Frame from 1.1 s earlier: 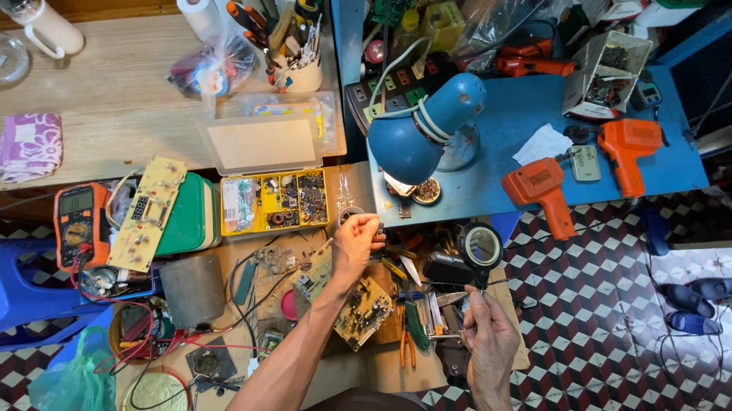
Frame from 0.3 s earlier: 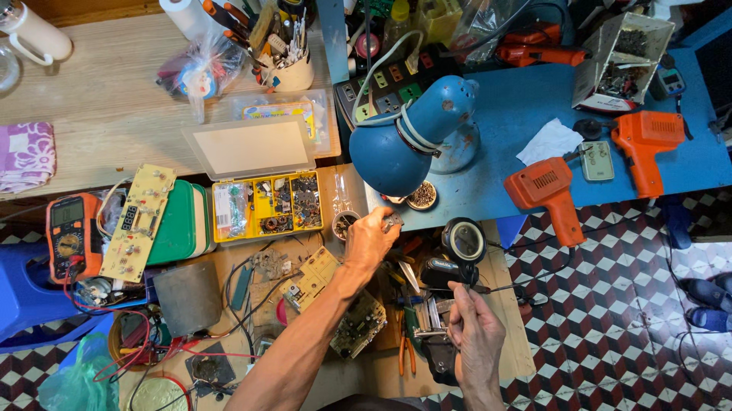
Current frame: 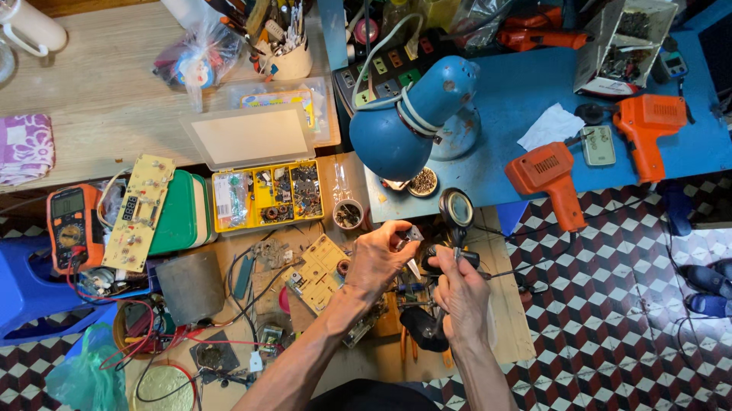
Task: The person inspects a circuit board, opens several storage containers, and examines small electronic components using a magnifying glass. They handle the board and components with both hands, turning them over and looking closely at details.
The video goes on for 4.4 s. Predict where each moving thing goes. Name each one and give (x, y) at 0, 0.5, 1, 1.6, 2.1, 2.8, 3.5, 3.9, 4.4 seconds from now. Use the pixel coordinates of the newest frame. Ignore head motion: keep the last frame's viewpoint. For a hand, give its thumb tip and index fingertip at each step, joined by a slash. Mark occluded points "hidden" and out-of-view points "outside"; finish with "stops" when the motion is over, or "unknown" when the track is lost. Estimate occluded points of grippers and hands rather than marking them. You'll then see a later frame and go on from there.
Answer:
magnifying glass on a black stand: (456, 224) (447, 220) (440, 217) (439, 216) (439, 218) (566, 137) (534, 138) (546, 126) (547, 121)
small electronic component with metal pins: (412, 234) (419, 254) (415, 256) (415, 255) (415, 259) (404, 210) (399, 204) (391, 208) (382, 204)
left hand: (415, 244)/(406, 226) (412, 253)/(409, 245) (402, 251)/(406, 254) (402, 251)/(406, 254) (400, 254)/(406, 258) (396, 209)/(399, 212) (394, 197)/(397, 205) (386, 198)/(393, 203) (374, 211)/(376, 198)
right hand: (445, 254)/(436, 257) (434, 254)/(428, 260) (431, 254)/(426, 257) (429, 252)/(425, 256) (430, 255)/(425, 257) (519, 161)/(513, 165) (494, 167)/(492, 170) (512, 156)/(509, 160) (494, 196)/(498, 188)

